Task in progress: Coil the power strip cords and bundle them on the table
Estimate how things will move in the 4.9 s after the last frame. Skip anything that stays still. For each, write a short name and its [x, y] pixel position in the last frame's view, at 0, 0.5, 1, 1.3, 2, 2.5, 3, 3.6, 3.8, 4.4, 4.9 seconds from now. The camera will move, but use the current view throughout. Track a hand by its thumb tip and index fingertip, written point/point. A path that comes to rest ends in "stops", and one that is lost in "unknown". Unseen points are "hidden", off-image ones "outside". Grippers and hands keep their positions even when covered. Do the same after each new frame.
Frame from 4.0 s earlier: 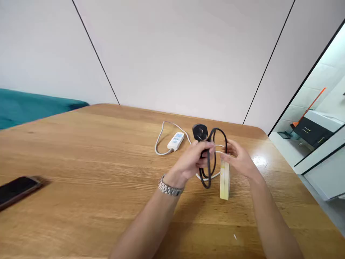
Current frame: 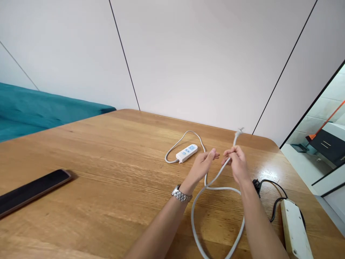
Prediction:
white power strip with grey cord: [187, 153] [186, 153] [184, 153] [185, 153] [191, 150] [186, 152] [190, 154] [188, 158] [197, 161] [198, 165] [214, 162]
left hand: [216, 152]/[218, 162] [124, 130]/[129, 133] [119, 124]/[135, 137] [228, 155]/[221, 164] [193, 136]/[189, 150] [137, 120]/[133, 146] [96, 131]/[129, 163] [225, 151]/[216, 164] [209, 141]/[197, 160] [121, 126]/[113, 155] [216, 151]/[203, 161]
right hand: [229, 152]/[231, 153] [182, 208]/[183, 204] [229, 155]/[230, 162] [253, 145]/[227, 144] [196, 175]/[199, 163] [202, 188]/[213, 194] [224, 165]/[232, 174] [223, 169]/[206, 150] [212, 167]/[212, 153] [217, 164]/[225, 173] [247, 144]/[227, 144]

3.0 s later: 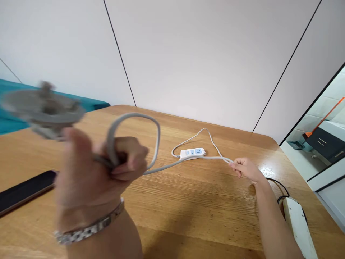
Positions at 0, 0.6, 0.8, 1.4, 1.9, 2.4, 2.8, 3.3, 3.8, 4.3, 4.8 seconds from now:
white power strip with grey cord: [192, 153] [192, 157] [201, 160] [200, 163] [219, 161] [245, 178] [240, 179] [231, 199] [238, 201] [237, 189] [247, 166]
left hand: [90, 129]/[129, 164] [232, 150]/[221, 164] [215, 140]/[203, 160] [121, 124]/[111, 156] [222, 151]/[208, 160] [226, 147]/[215, 156] [183, 124]/[181, 142] [93, 111]/[114, 132] [145, 115]/[148, 131] [201, 139]/[184, 152] [239, 174]/[217, 174]
right hand: [227, 163]/[235, 172] [232, 170]/[211, 149] [219, 167]/[216, 151] [219, 162]/[227, 171] [254, 143]/[232, 143] [228, 163]/[209, 144] [205, 200]/[200, 181] [201, 217]/[197, 208] [217, 160]/[223, 165] [247, 148]/[251, 154] [254, 144]/[257, 154]

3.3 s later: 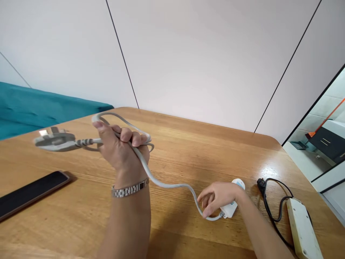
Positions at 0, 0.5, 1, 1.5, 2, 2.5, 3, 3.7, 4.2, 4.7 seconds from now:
white power strip with grey cord: [233, 199] [240, 201] [241, 188] [251, 165] [250, 170] [246, 182] [233, 193] [228, 179] [231, 173] hidden
left hand: [98, 113]/[117, 133] [148, 116]/[150, 132] [203, 139]/[186, 153] [241, 174]/[218, 174] [233, 158]/[225, 170] [229, 162]/[224, 169] [216, 166]/[211, 159] [216, 168]/[217, 159] [220, 186]/[218, 170] [223, 192]/[224, 177]
right hand: [203, 218]/[199, 209] [219, 160]/[225, 165] [248, 148]/[253, 154] [256, 143]/[259, 154] [246, 148]/[249, 155] [239, 152]/[239, 151] [230, 163]/[227, 156] [237, 159]/[239, 160] [243, 158]/[245, 161] unknown

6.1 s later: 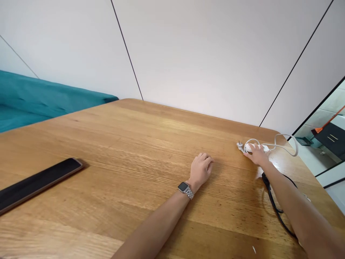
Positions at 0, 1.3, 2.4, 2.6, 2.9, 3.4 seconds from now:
cream power strip with black cord: [305, 200] [305, 200] [305, 200] [322, 230] [297, 206] [295, 199]
white power strip with grey cord: [257, 149] [283, 158] [286, 159] stops
left hand: [210, 161]/[213, 164] [213, 169]/[214, 169] [220, 175]/[220, 177] [221, 175]/[220, 177] [220, 175]/[220, 178] [228, 178]/[226, 181]
right hand: [245, 152]/[249, 144] [281, 158]/[282, 155] [267, 186]/[273, 195] [268, 184]/[268, 185] [253, 163]/[251, 161] [251, 160]/[251, 157]

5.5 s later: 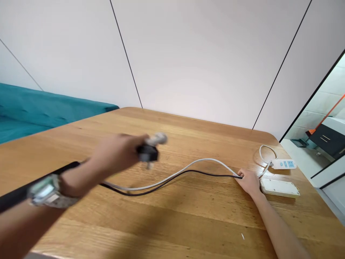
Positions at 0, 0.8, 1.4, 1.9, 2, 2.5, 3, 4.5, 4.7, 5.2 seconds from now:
cream power strip with black cord: [280, 188] [269, 187] [273, 198] [250, 195] [251, 203] [260, 209] [255, 204] [257, 212] [259, 204] [249, 200]
white power strip with grey cord: [284, 164] [279, 166] [278, 169] [276, 170] [276, 171] [274, 173] [274, 173] [278, 175] [275, 173] [272, 172]
right hand: [235, 174]/[238, 178] [232, 173]/[228, 185] [239, 163]/[236, 167] [256, 160]/[257, 166] [246, 165]/[245, 168] [222, 183]/[222, 182] [222, 173]/[221, 178] [218, 189]/[217, 178] [220, 209]/[215, 190] [251, 212]/[248, 181]

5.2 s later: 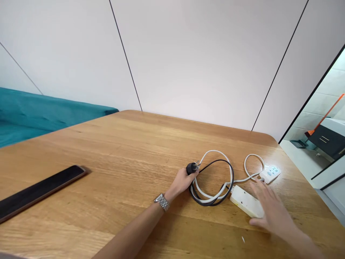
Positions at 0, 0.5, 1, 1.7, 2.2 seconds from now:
cream power strip with black cord: [248, 202] [248, 191] [220, 192] [200, 180] [203, 172]
white power strip with grey cord: [270, 174] [265, 170] [226, 167] [223, 170] [215, 158]
left hand: [199, 171]/[198, 174] [199, 172]/[197, 176] [202, 166]/[202, 163] [221, 184]/[221, 163] [222, 180]/[221, 164]
right hand: [251, 215]/[248, 184] [256, 196]/[256, 170] [226, 203]/[224, 173] [207, 193]/[212, 174] [240, 182]/[250, 193]

